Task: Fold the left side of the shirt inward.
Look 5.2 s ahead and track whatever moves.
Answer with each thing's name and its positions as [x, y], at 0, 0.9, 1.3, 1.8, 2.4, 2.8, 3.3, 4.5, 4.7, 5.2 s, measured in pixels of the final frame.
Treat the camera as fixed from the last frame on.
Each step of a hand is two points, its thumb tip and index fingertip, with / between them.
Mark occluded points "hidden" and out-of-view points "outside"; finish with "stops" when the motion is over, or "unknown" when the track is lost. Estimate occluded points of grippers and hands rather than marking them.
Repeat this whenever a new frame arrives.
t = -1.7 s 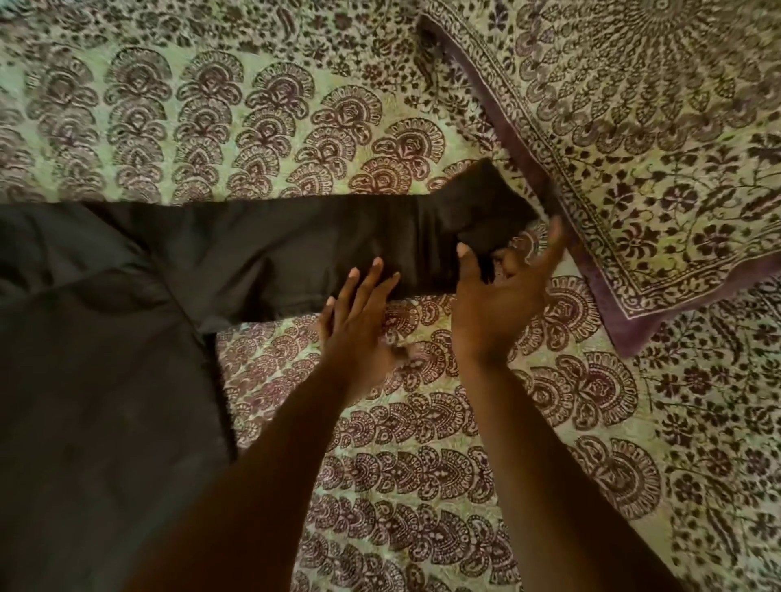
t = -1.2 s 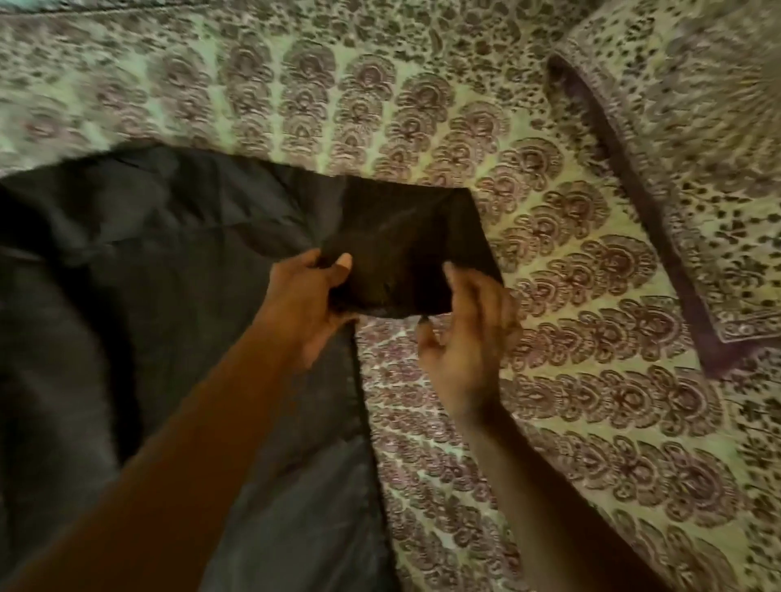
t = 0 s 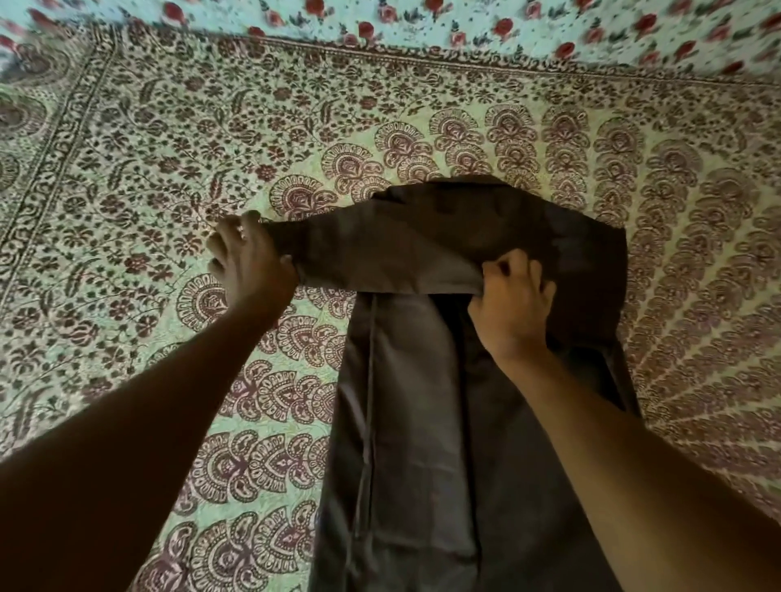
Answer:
dark brown button-up shirt: [476, 391] [488, 414] [499, 419] [496, 461] [501, 528] [491, 537] [491, 517] [495, 515] [501, 514] [495, 532]
left hand: [286, 262]/[260, 222] [545, 361]/[566, 320] [555, 391]/[572, 352] [647, 485]/[688, 455] outside/[620, 518] outside outside outside outside outside
right hand: [485, 299]/[490, 281] [608, 384]/[630, 354] [585, 445]/[598, 422] outside/[621, 573] outside outside outside outside outside outside

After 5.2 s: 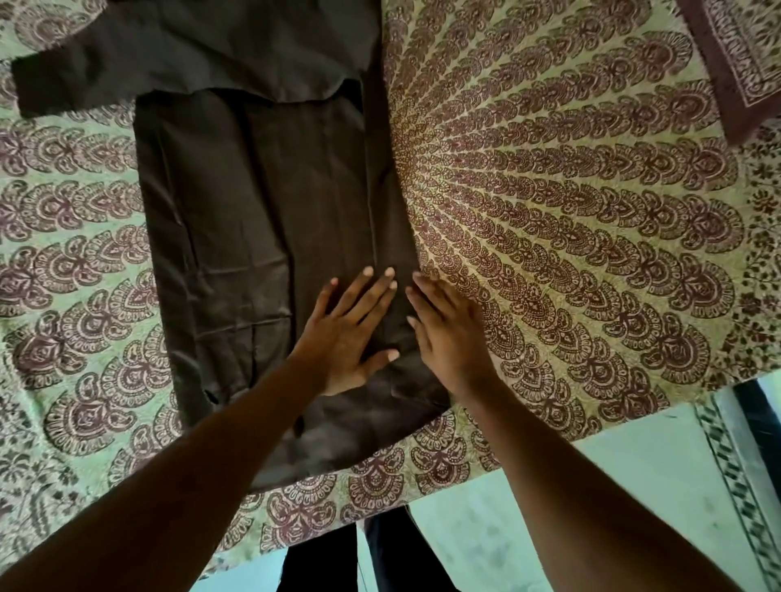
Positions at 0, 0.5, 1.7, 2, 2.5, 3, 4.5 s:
dark brown button-up shirt: [281, 226] [280, 216] [278, 197] [273, 183] [268, 175] [266, 165] [271, 194]
left hand: [397, 348]/[388, 285] [397, 328]/[393, 274] [366, 128]/[363, 95] [366, 117]/[361, 96] [345, 94]/[326, 81] [342, 98]/[368, 75] [390, 314]/[388, 237]
right hand: [414, 317]/[414, 289] [419, 333]/[421, 307] [382, 240]/[380, 205] [377, 221]/[378, 204] [383, 206]/[386, 193] [383, 208]/[386, 195] [406, 368]/[416, 329]

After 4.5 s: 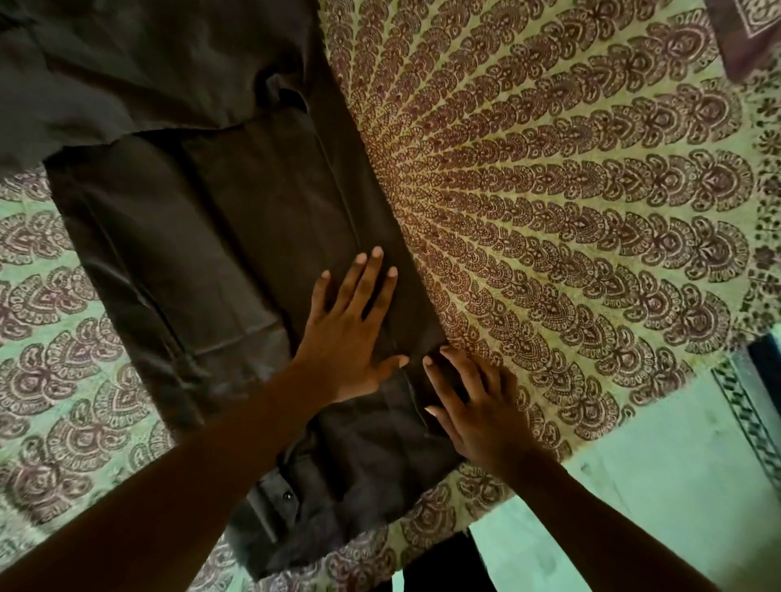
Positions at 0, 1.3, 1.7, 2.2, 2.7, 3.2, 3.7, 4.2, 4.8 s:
dark brown button-up shirt: [244, 250] [226, 190] [214, 185] [206, 205] [242, 247] [262, 278] [260, 281] [259, 275] [249, 253]
left hand: [407, 354]/[386, 270] outside outside [261, 237]/[259, 222] [315, 343]/[324, 323] [358, 411]/[365, 377] [342, 398]/[353, 397] [349, 403]/[351, 382] [236, 217]/[216, 184]
right hand: [434, 402]/[435, 357] [138, 137]/[158, 117] [116, 119]/[151, 121] [169, 88]/[203, 103] [333, 243]/[340, 215] [356, 298]/[367, 248] [374, 317]/[378, 256] [367, 327]/[376, 258] [307, 191]/[332, 136]

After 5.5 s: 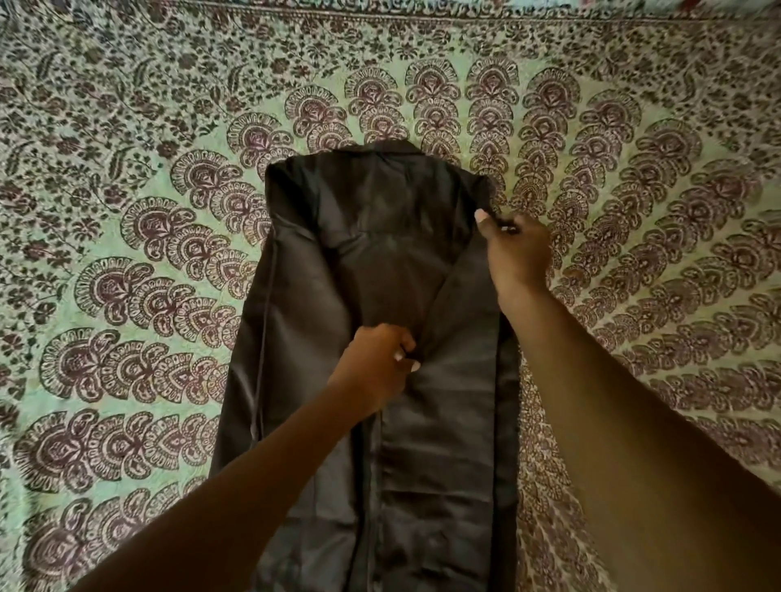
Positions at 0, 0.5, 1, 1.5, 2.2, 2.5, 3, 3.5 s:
dark brown button-up shirt: [378, 378] [376, 365] [375, 358] [372, 362] [373, 392] [370, 411] [364, 465] [360, 503]
left hand: [412, 364]/[410, 356] [433, 338]/[419, 325] [413, 330]/[399, 328] [429, 329]/[409, 309] [428, 342]/[413, 300] [424, 471]/[431, 429] outside/[391, 542] outside
right hand: [479, 211]/[484, 229] [459, 207]/[474, 227] [484, 201]/[479, 215] [473, 261]/[505, 236] [471, 338]/[519, 298] [463, 431]/[499, 375] [450, 584]/[482, 537] outside

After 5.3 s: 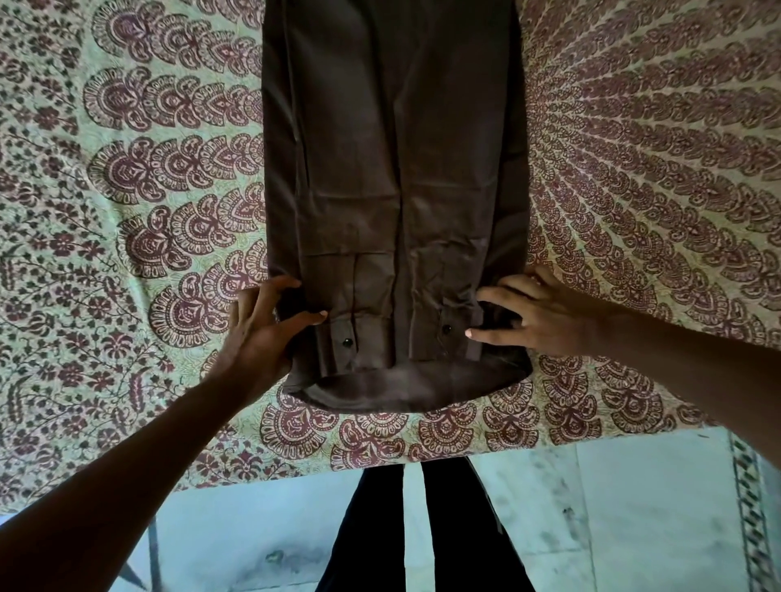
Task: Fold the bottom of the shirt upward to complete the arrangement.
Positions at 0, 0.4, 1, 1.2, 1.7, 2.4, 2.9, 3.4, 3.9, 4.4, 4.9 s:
dark brown button-up shirt: [397, 159] [394, 152] [396, 154] [397, 149] [396, 64] [395, 47] [391, 41] [388, 36] [391, 48] [393, 57] [391, 41]
left hand: [288, 349]/[319, 315] [301, 325]/[320, 309] [307, 310]/[322, 290] [302, 303]/[320, 271] [294, 177]/[309, 156] [291, 106]/[291, 122] [333, 133]/[295, 140] [344, 34]/[351, 40] [359, 137]/[351, 82] [259, 192]/[274, 170] [283, 195]/[289, 177]
right hand: [517, 317]/[472, 320] [506, 326]/[484, 314] [511, 330]/[475, 329] [506, 309]/[477, 309] [505, 164]/[491, 142] [476, 88]/[489, 72] [473, 112]/[504, 72] [460, 94]/[471, 55] [395, 121]/[407, 70] [510, 221]/[481, 165] [507, 191]/[493, 174]

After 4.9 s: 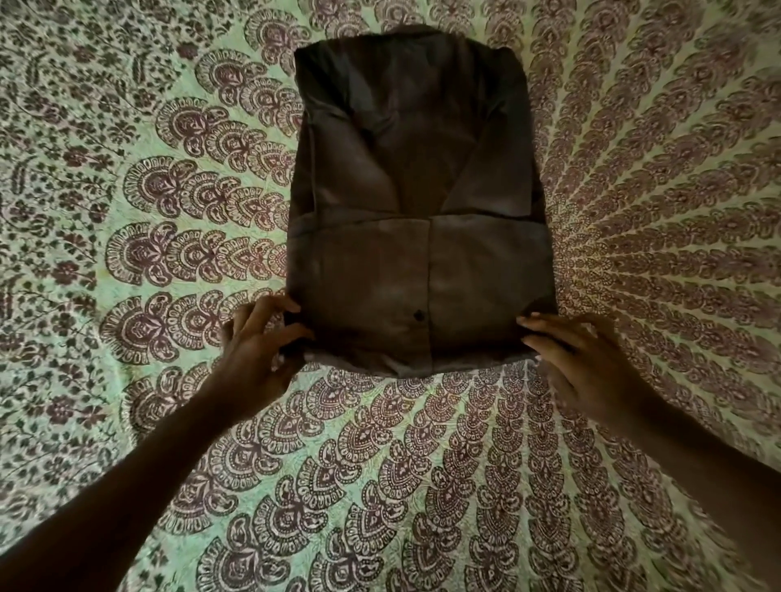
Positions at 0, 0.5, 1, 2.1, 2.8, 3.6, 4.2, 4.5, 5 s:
dark brown button-up shirt: [421, 214] [417, 130] [412, 101] [414, 105] [443, 48] [335, 2] [224, 359] outside outside
left hand: [305, 358]/[311, 337] [278, 137]/[286, 143] outside/[283, 3] [368, 124]/[324, 59] [403, 116]/[405, 71] [193, 114]/[278, 127] [21, 372]/[40, 318] outside outside
right hand: [542, 360]/[524, 336] [568, 156]/[554, 136] [527, 11]/outside [432, 95]/[461, 72] outside/[358, 61] outside [237, 315]/[188, 215] outside outside

